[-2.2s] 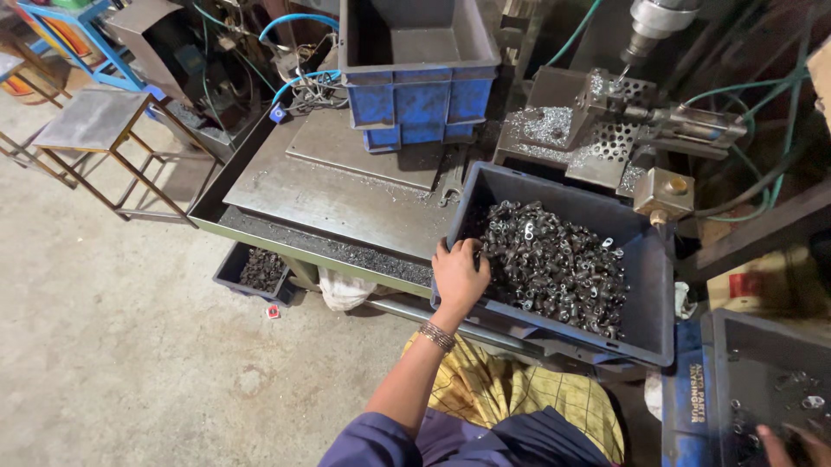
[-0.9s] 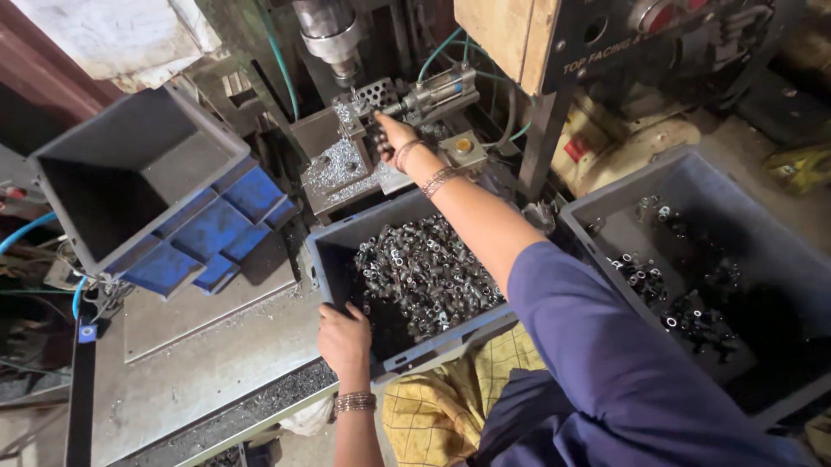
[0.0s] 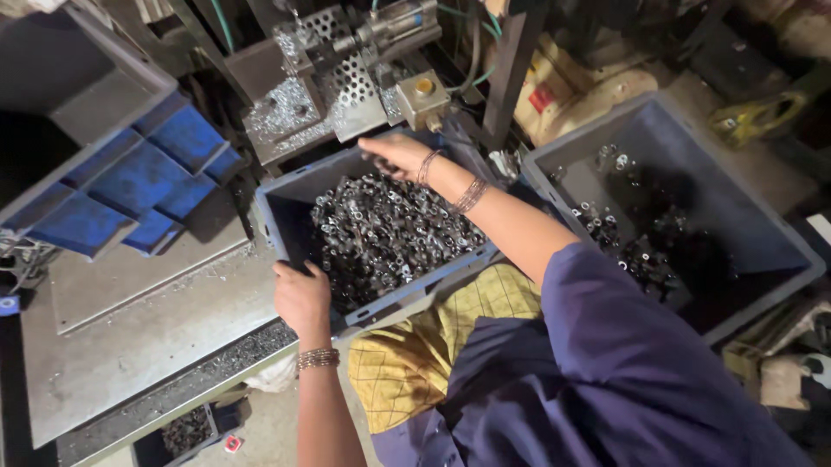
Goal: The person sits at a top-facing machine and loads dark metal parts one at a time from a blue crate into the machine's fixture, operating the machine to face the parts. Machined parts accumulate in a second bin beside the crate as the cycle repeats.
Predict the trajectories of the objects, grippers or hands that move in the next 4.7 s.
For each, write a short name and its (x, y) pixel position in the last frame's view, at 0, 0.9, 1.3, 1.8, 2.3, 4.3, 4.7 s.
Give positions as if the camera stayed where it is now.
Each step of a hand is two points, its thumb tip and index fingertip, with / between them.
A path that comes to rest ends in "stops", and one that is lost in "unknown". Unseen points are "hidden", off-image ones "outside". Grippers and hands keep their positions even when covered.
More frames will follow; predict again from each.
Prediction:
small dark metal part: (379, 162) (355, 90) (335, 57) (320, 61) (311, 55) stops
right hand: (355, 140)/(361, 160) (337, 84)/(337, 62) (311, 39)/(320, 34) (313, 51)/(303, 32) (415, 103)/(407, 77) unknown

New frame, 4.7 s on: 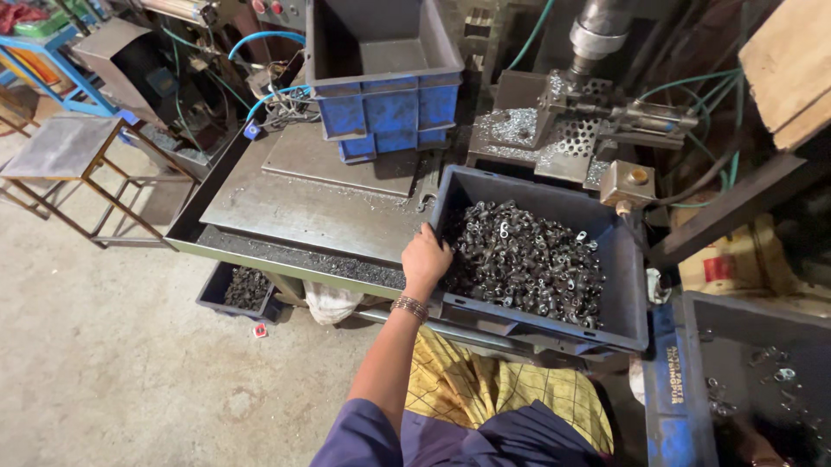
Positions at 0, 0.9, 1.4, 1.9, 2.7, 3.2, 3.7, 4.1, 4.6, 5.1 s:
small dark metal part: hidden hidden (619, 318) (559, 288) (542, 296) (539, 294) (537, 295) (535, 296) (545, 226) (555, 135)
left hand: (444, 241)/(427, 234) (448, 237)/(432, 232) (447, 241)/(432, 230) (438, 245)/(427, 235) (433, 252)/(414, 239) (431, 250)/(412, 238) (432, 251)/(413, 238) (432, 252)/(412, 240) (429, 251)/(412, 242) (426, 254)/(410, 246)
right hand: (756, 422)/(764, 408) (736, 393)/(741, 373) (601, 308)/(599, 302) (542, 282)/(555, 281) (525, 296)/(539, 293) (527, 292)/(536, 291) (524, 296)/(534, 294) (523, 297)/(533, 297) (544, 201)/(539, 209) (568, 97)/(556, 115)

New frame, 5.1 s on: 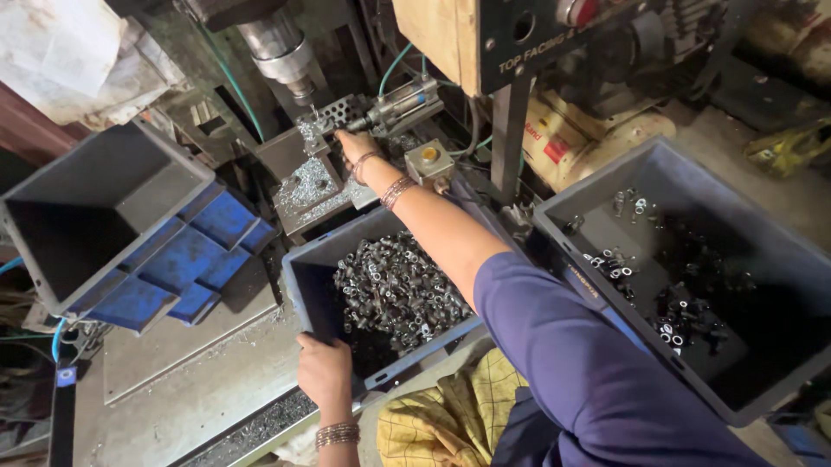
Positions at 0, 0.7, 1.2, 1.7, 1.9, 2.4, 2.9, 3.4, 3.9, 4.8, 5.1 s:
small dark metal part: (347, 158) (365, 170) (350, 135) (340, 134) stops
right hand: (332, 120)/(336, 140) (354, 168)/(354, 170) (330, 124)/(344, 125) (336, 121)/(335, 127) (373, 145)/(366, 126) (449, 155)/(430, 151) (513, 193)/(485, 177) (706, 314)/(676, 274) (684, 295)/(678, 266) (662, 318)/(657, 302) (653, 315)/(648, 303)

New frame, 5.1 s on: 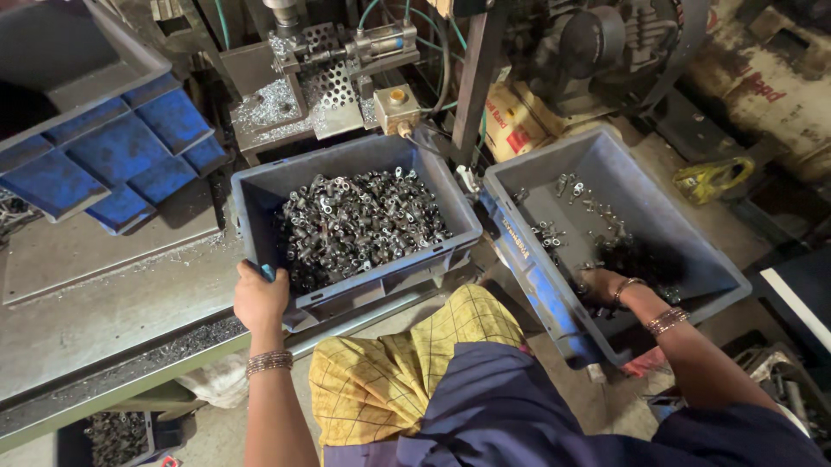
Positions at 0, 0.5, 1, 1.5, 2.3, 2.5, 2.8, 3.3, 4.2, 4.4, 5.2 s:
small dark metal part: hidden hidden hidden hidden (592, 224) (525, 199) (387, 181) (318, 94) (332, 65) (332, 55) (313, 62)
left hand: (283, 271)/(247, 266) (278, 273)/(240, 256) (282, 278)/(266, 268) (281, 275)/(269, 267) (293, 275)/(274, 256) (293, 276)/(274, 255) (292, 275)/(271, 258) stops
right hand: (573, 293)/(571, 284) (572, 290)/(574, 287) (574, 306)/(571, 294) (592, 295)/(589, 287) (586, 229)/(588, 221) (524, 208)/(522, 199) (380, 186)/(381, 181) (310, 53)/(312, 73) (323, 74)/(325, 52) (317, 53)/(326, 41) (410, 110)/(400, 102)

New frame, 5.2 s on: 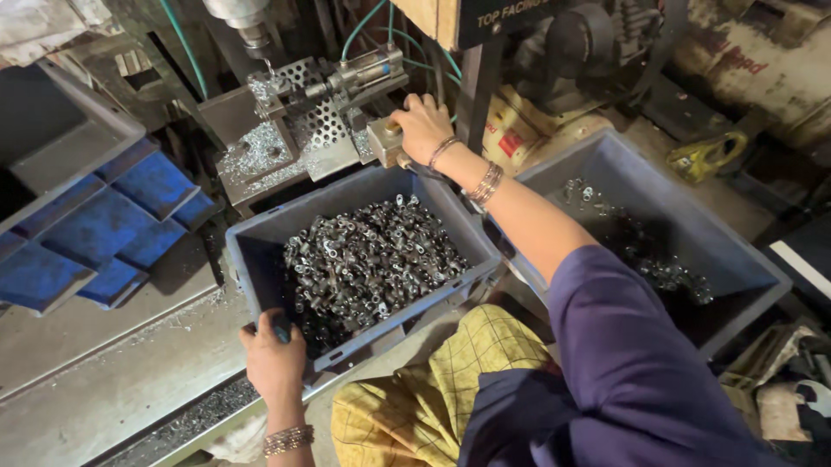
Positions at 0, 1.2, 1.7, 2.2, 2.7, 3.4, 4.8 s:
small dark metal part: hidden hidden hidden (557, 245) (554, 248) hidden (453, 259)
left hand: (295, 327)/(275, 312) (259, 340)/(249, 324) (259, 343)/(244, 327) (264, 329)/(253, 313) (268, 318)/(254, 308) (282, 331)/(263, 316) (297, 323)/(279, 309)
right hand: (404, 134)/(392, 126) (624, 243)/(618, 237) (563, 269)/(538, 247) (563, 270)/(546, 252) (563, 272)/(547, 255) (577, 269)/(567, 245) (460, 246)/(446, 240)

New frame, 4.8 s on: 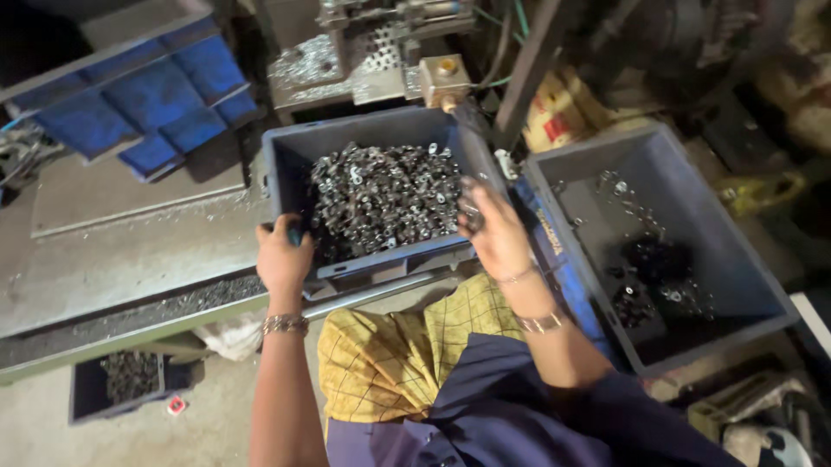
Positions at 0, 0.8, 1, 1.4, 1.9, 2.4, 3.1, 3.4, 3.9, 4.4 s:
small dark metal part: (469, 208) (416, 220) (417, 217) (418, 210) (378, 85) (390, 92) (406, 102) (405, 102) (375, 59) (362, 21)
right hand: (479, 197)/(467, 189) (401, 228)/(410, 209) (402, 226)/(412, 208) (409, 216)/(413, 203) (373, 46)/(368, 62) outside/(359, 11) (384, 88)/(391, 92) (391, 81)/(389, 83) (367, 36)/(366, 32) (354, 2)/(354, 24)

